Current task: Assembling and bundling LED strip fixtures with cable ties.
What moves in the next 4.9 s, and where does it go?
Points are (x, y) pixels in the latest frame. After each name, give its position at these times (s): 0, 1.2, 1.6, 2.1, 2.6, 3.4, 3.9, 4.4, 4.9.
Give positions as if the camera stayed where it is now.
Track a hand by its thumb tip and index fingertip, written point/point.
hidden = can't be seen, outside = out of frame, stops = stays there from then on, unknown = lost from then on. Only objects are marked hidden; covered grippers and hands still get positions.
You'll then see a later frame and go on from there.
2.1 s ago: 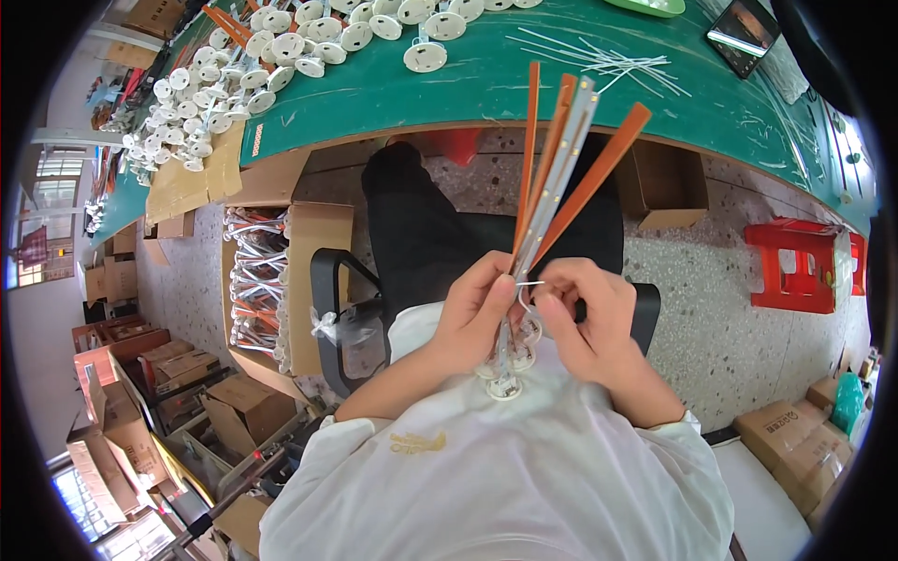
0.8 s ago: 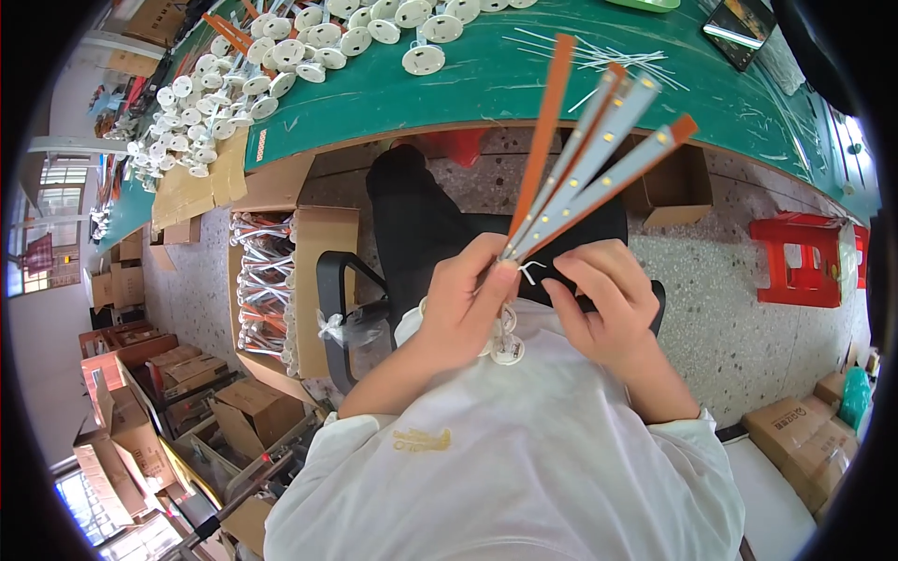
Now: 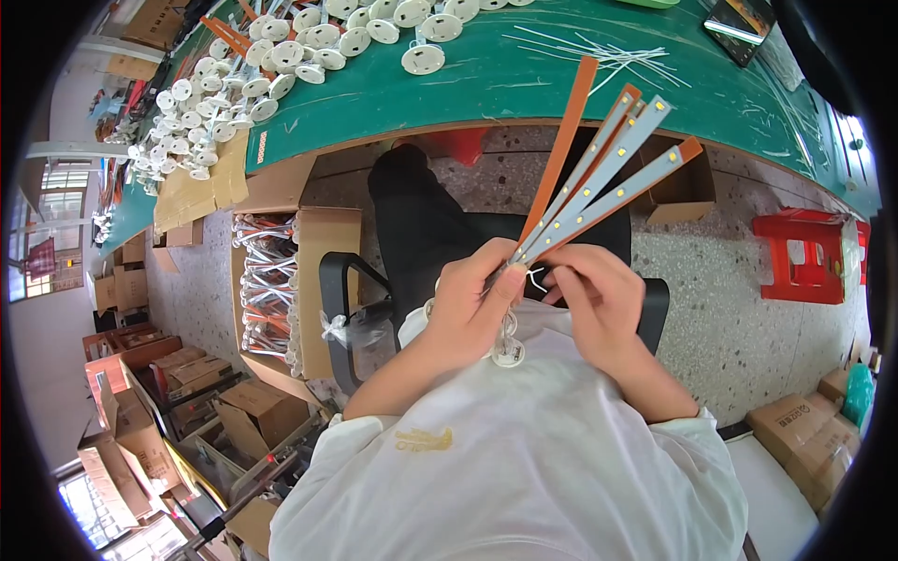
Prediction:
tied bundle of orange and white LED strips: (533, 245) (422, 234) (209, 328) (274, 271) (304, 239) hidden hidden hidden hidden
left hand: (517, 270)/(529, 266) (408, 253)/(452, 247) (208, 310)/(215, 308) (266, 267)/(266, 269) (285, 251)/(284, 250) (222, 106)/(206, 102) (295, 66)/(266, 63) (298, 66)/(282, 67) (305, 68)/(290, 69)
right hand: (554, 275)/(559, 259) (504, 192)/(523, 193) (352, 136)/(328, 85) (325, 139)/(333, 93) (329, 148)/(332, 86) (538, 94)/(534, 79) outside outside outside

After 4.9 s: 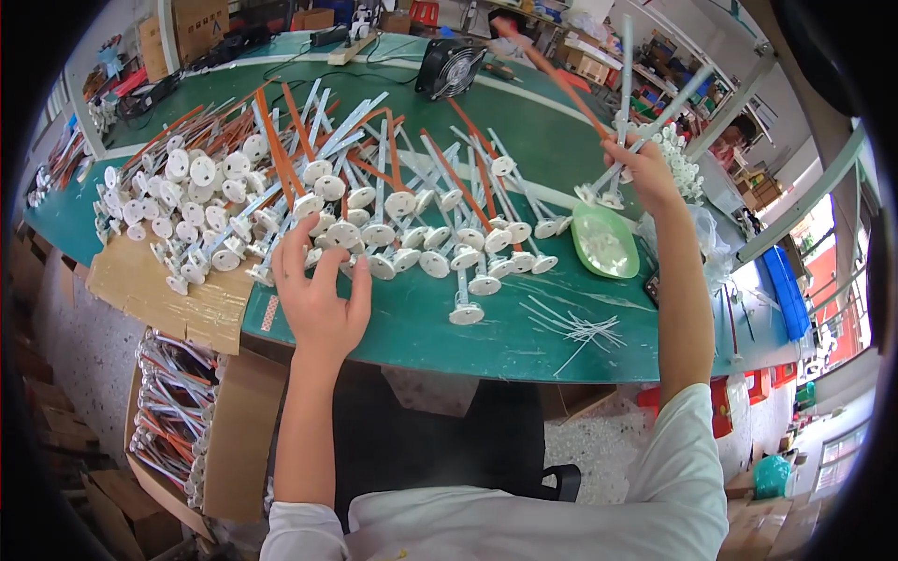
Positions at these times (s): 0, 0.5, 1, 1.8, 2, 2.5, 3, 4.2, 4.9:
bundle of orange and white LED strips: (622, 147) (569, 128) (557, 117) (598, 114) (463, 220) (334, 332) (343, 311) (290, 315) (318, 295)
small bunch of LED strips with round bases: hidden hidden hidden hidden hidden (503, 201) (508, 205) (593, 116) (617, 89)
left hand: (356, 263)/(341, 256) (360, 267)/(348, 255) (364, 266)/(351, 257) (367, 267)/(352, 249) (434, 245)/(382, 183) (299, 271)/(312, 300) (322, 275)/(345, 304) (306, 297)/(338, 322) (323, 290)/(348, 320)
right hand: (599, 146)/(596, 150) (555, 132)/(560, 135) (539, 113)/(546, 109) (569, 119)/(564, 115) (465, 226)/(462, 190) (485, 180)/(506, 173) (496, 213)/(515, 215) (594, 118)/(593, 116) (605, 74)/(610, 72)

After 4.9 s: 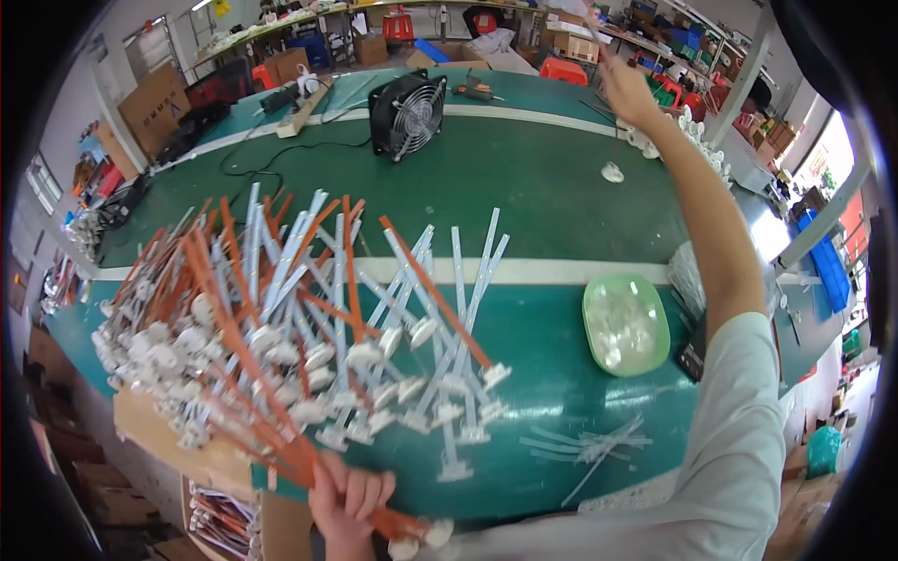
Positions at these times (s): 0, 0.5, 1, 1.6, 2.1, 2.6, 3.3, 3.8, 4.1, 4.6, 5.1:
bundle of orange and white LED strips: (306, 463) outside (309, 511) outside outside outside (527, 550) (515, 547) (535, 560) outside outside
small bunch of LED strips with round bases: (620, 87) (577, 450) (497, 516) hidden hidden hidden hidden hidden hidden hidden hidden
white cable tie: hidden hidden hidden (592, 512) (592, 512) (592, 512) (592, 512) (616, 484) (579, 548) outside outside
left hand: (308, 463)/(338, 490) outside (289, 489)/(321, 500) outside outside outside outside outside outside/(542, 547) outside outside
right hand: (601, 70)/(606, 65) (680, 271)/(652, 301) (456, 506)/(464, 483) outside outside (623, 558)/outside (606, 518)/(600, 482) (593, 505)/(592, 506) (601, 544)/(610, 541) outside outside

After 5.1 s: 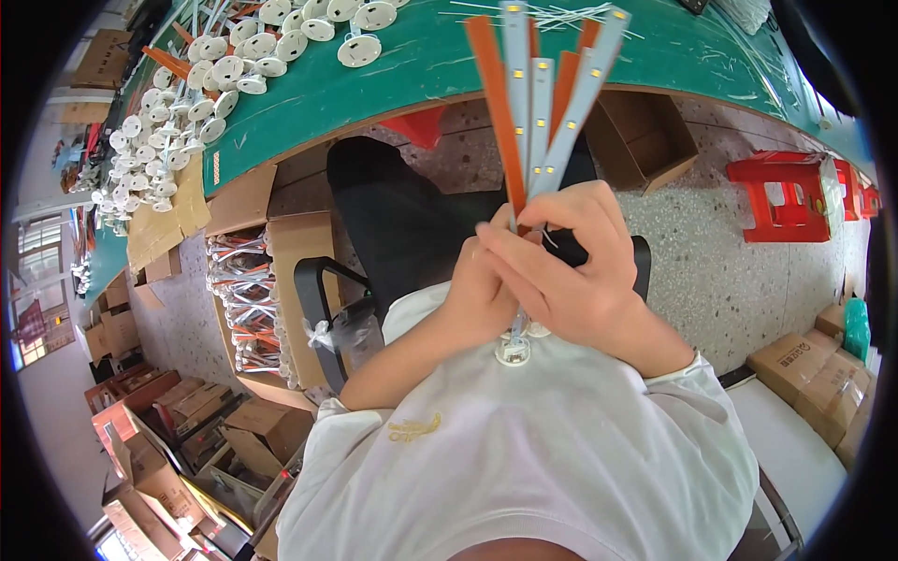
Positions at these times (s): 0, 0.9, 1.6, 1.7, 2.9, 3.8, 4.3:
bundle of orange and white LED strips: (528, 203) (524, 207) (518, 206) (519, 206) (531, 219) (525, 229) (522, 223)
white cable tie: (540, 233) (531, 224) (532, 219) (533, 221) (530, 243) (512, 245) (516, 238)
left hand: (534, 253)/(540, 232) (523, 225)/(548, 219) (512, 218)/(539, 231) (511, 220)/(539, 234) (528, 259)/(517, 224) (513, 258)/(507, 229) (511, 255)/(507, 222)
right hand: (509, 248)/(507, 232) (554, 224)/(550, 213) (541, 250)/(539, 240) (541, 250)/(539, 239) (555, 254)/(564, 233) (523, 248)/(532, 240) (524, 245)/(535, 223)

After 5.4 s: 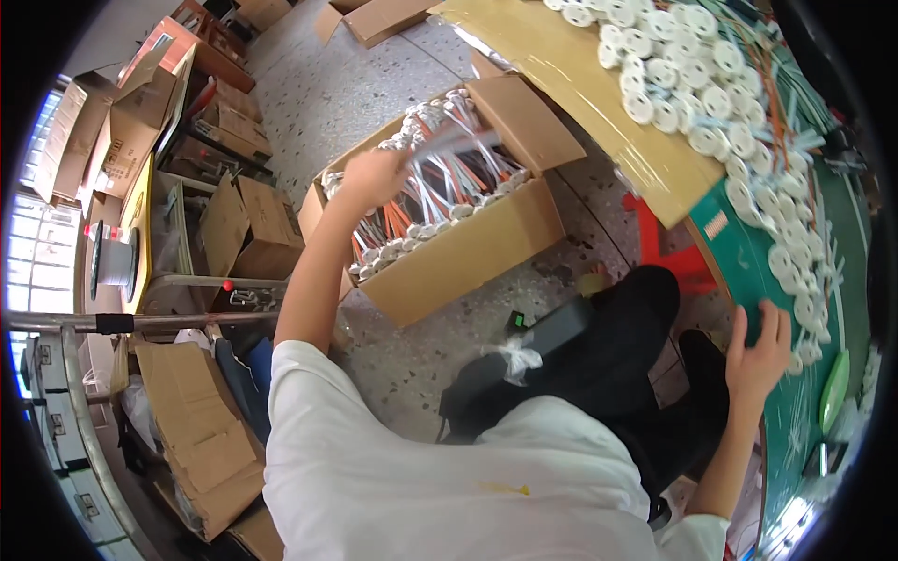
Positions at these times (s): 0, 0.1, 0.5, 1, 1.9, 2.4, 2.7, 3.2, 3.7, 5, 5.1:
bundle of orange and white LED strips: (400, 163) (405, 176) (396, 183) (411, 186) hidden hidden hidden hidden hidden hidden hidden
bunch of orange LED strips with round bases: hidden hidden hidden hidden (841, 315) (828, 296) (827, 308) (831, 328) (849, 333) hidden hidden
left hand: (400, 173)/(397, 166) (403, 179)/(400, 172) (400, 173)/(398, 175) (416, 178)/(415, 173) (715, 147)/(712, 106) (739, 145)/(728, 101) (738, 145)/(725, 104) (727, 141)/(720, 107) (726, 142)/(715, 116) (837, 290)/(855, 258) (839, 293)/(857, 260)
right hand: (751, 311)/(766, 302) (753, 321)/(769, 309) (754, 351)/(775, 332) (735, 348)/(771, 324) (740, 361)/(763, 315) (810, 274)/(829, 274) (816, 297)/(819, 293) (814, 320)/(823, 302) (843, 321)/(843, 319) (871, 314)/(868, 311) (871, 314)/(867, 309)

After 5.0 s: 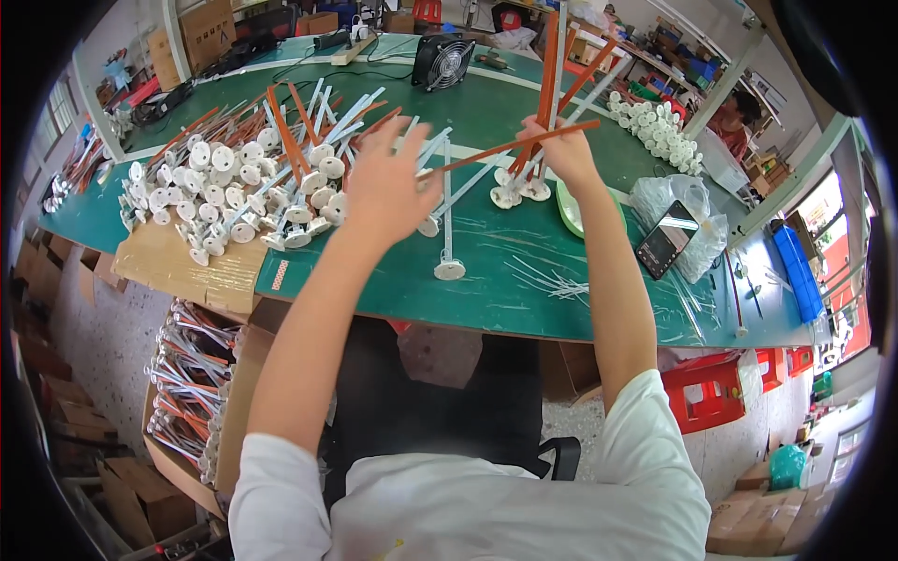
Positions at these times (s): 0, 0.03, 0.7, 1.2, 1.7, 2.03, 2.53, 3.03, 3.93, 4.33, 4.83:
bunch of orange LED strips with round bases: (544, 126) (543, 125) (588, 131) hidden hidden hidden hidden hidden (682, 170) (605, 142) (560, 188)
small bunch of LED strips with round bases: hidden hidden hidden (406, 163) (431, 104) (415, 104) (399, 85) (381, 97) (443, 115) (498, 62) (484, 145)
left hand: (431, 175)/(419, 133) (442, 171)/(431, 129) (427, 125)/(407, 129) (427, 163)/(405, 169) (445, 144)/(436, 138) (433, 141)/(405, 114) (416, 95)/(406, 116) (403, 103)/(400, 107) (465, 117)/(436, 117) (533, 40)/(532, 45) (524, 85)/(530, 87)
right hand: (530, 124)/(531, 127) (528, 124)/(527, 128) (589, 74)/(580, 94) unknown

